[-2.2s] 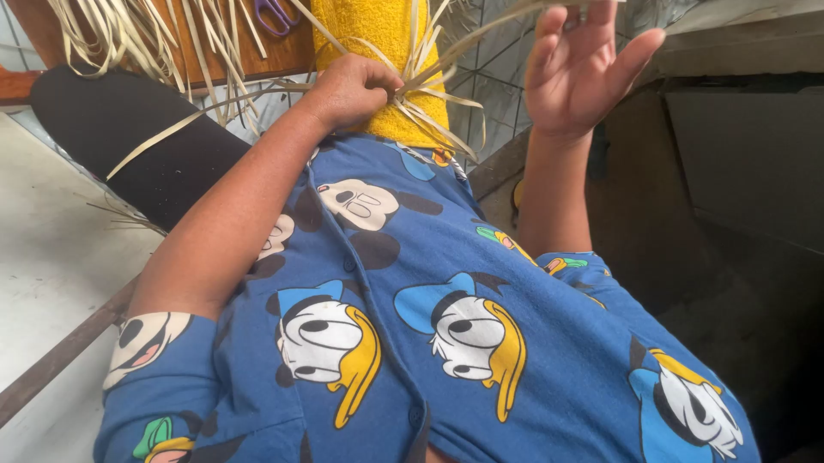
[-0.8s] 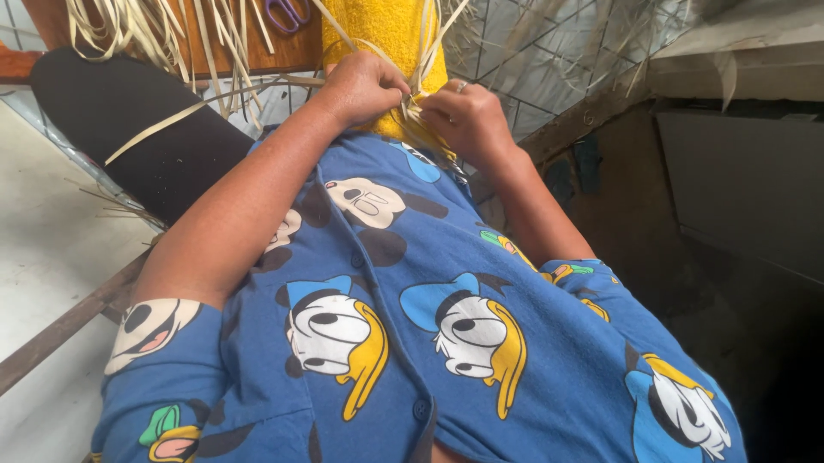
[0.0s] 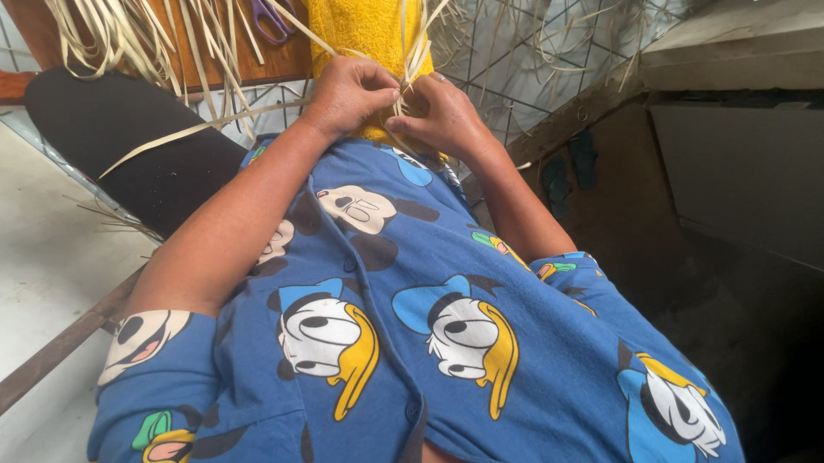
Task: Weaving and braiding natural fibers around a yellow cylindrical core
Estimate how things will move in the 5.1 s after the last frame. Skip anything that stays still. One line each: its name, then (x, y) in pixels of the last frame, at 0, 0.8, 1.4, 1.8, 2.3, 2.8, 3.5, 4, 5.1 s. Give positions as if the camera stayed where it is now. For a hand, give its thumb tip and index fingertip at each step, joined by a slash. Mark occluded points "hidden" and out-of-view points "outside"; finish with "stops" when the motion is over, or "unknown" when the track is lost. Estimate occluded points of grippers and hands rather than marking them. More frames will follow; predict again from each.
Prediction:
knotted bundle of pale fiber strips: (403, 95) (407, 89) (410, 94) (406, 89) (408, 93) (411, 96) (408, 99) (434, 105) (401, 81)
left hand: (393, 96)/(396, 88) (383, 84)/(393, 61) (401, 102)/(405, 102) (401, 102)/(403, 100) (398, 100)/(404, 101) (399, 97)/(404, 97) (384, 95)/(412, 56) (342, 52)/(358, 29) (321, 97)/(355, 82)
right hand: (394, 127)/(417, 109) (399, 114)/(424, 106) (426, 93)/(415, 66) (427, 84)/(414, 76) (426, 85)/(421, 74) (427, 99)/(428, 93) (400, 129)/(428, 117) (433, 128)/(439, 128) (411, 105)/(421, 95)

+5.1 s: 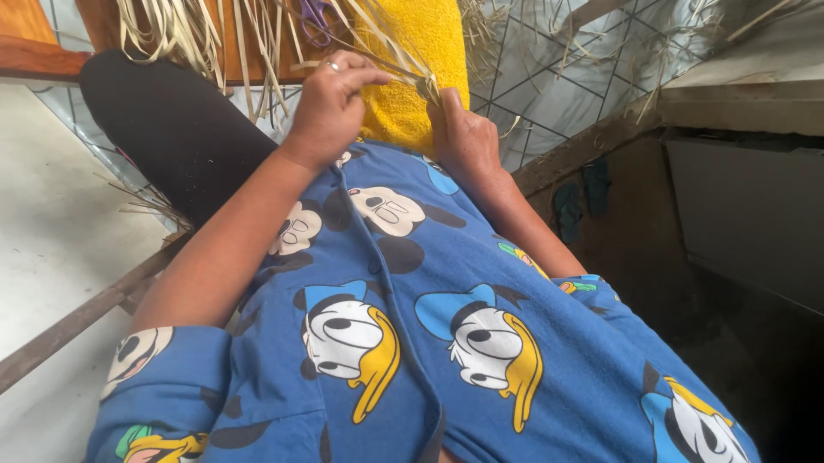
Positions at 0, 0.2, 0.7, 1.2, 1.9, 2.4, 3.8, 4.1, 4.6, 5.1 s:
knotted bundle of pale fiber strips: (429, 87) (427, 84) (428, 89) (413, 104) (420, 111) (414, 112) (416, 114) (418, 113) (428, 96) (409, 113)
left hand: (351, 93)/(386, 83) (380, 87)/(408, 63) (413, 107)/(420, 73) (406, 90)/(411, 98) (415, 105)/(409, 106) (402, 106)/(407, 109) (408, 104)/(407, 110) (411, 101)/(412, 104) (396, 56)/(382, 77) outside/(414, 8)
right hand: (434, 112)/(445, 103) (431, 110)/(444, 111) (437, 115)/(449, 110) (419, 118)/(425, 111) (423, 127)/(430, 128) (419, 134)/(426, 132) (429, 119)/(432, 105) (430, 118)/(434, 120) (429, 114)/(447, 118) (412, 140)/(425, 125)

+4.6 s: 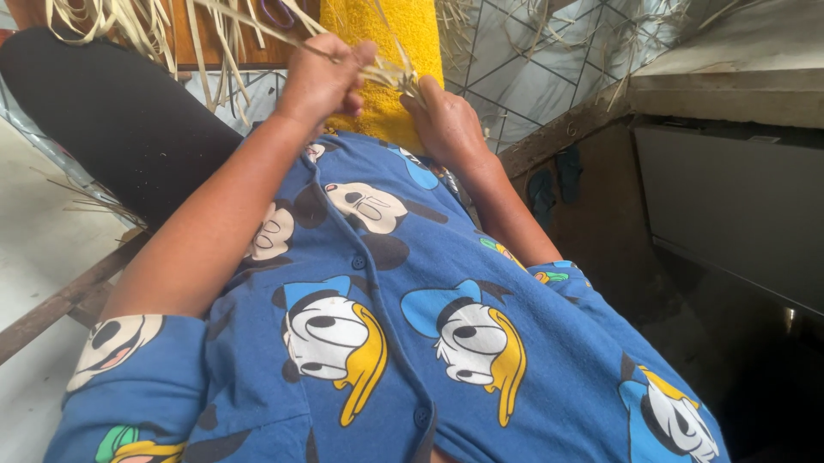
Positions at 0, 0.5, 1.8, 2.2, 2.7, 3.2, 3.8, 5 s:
knotted bundle of pale fiber strips: (407, 85) (388, 104) (399, 89) (399, 91) (398, 94) (398, 102) (392, 98) (402, 91)
left hand: (373, 43)/(359, 66) outside (385, 92)/(392, 81) (388, 84)/(390, 88) (385, 87)/(389, 93) (389, 99)/(390, 92) (379, 101)/(388, 94) (390, 101)/(387, 90)
right hand: (409, 103)/(428, 108) (392, 131)/(405, 115) (394, 106)/(413, 107) (402, 105)/(411, 96) (423, 101)/(419, 96) (395, 137)/(387, 121) (403, 102)/(405, 87) (423, 114)/(424, 110)

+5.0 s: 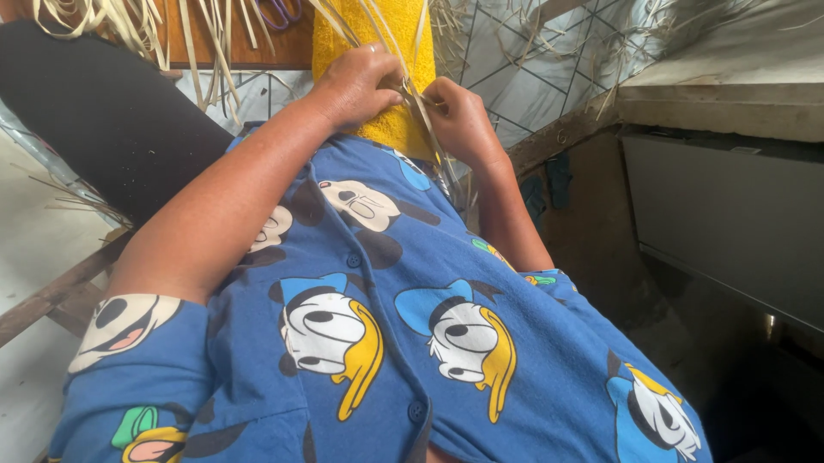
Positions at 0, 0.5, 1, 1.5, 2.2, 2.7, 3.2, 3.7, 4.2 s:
left hand: (394, 97)/(391, 86) (385, 103)/(395, 91) (391, 101)/(393, 96) (391, 102)/(389, 96) (386, 101)/(391, 98) (397, 110)/(381, 97) (380, 111)/(389, 100) (386, 99)/(384, 100) (384, 91)/(382, 99)
right hand: (427, 111)/(428, 106) (410, 111)/(415, 113) (406, 114)/(414, 105) (409, 112)/(410, 110) (418, 103)/(418, 99) (414, 102)/(412, 94) (414, 104)/(409, 94) (419, 110)/(413, 101) (428, 100)/(423, 87)

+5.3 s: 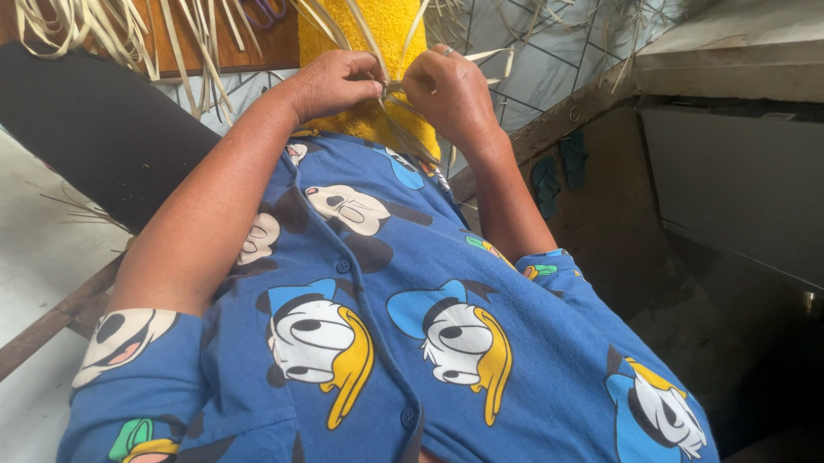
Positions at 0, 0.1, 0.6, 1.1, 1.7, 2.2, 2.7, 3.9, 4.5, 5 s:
right hand: (414, 87)/(417, 86) (412, 83)/(418, 81) (406, 97)/(404, 90) (405, 92)/(404, 79) (402, 120)/(410, 118) (401, 95)/(400, 86) (402, 79)/(403, 69) (424, 76)/(407, 72) (412, 106)/(405, 95) (412, 86)/(415, 70)

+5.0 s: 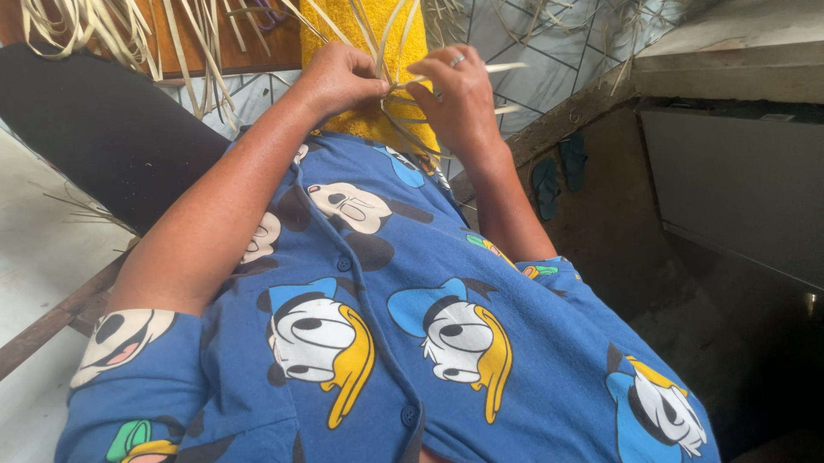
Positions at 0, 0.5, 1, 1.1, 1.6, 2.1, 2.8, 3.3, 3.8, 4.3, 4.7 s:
knotted bundle of pale fiber strips: (389, 89) (393, 88) (405, 85) (404, 84) (400, 79) (397, 77) (406, 74) (361, 89) (388, 71) (390, 74) (381, 69)
left hand: (382, 90)/(379, 87) (382, 89)/(374, 90) (393, 83)/(385, 85) (394, 85)/(388, 81) (384, 86)/(390, 71) (385, 83)/(389, 70) (363, 79)/(381, 81) outside unknown
right hand: (411, 87)/(414, 71) (406, 91)/(410, 81) (384, 112)/(384, 105) (384, 113)/(382, 105) (393, 107)/(387, 103) (393, 99)/(388, 97) (391, 91)/(387, 91) (362, 116)/(358, 116) (383, 86)/(396, 105) (376, 78)/(383, 96) (372, 82)/(378, 74)

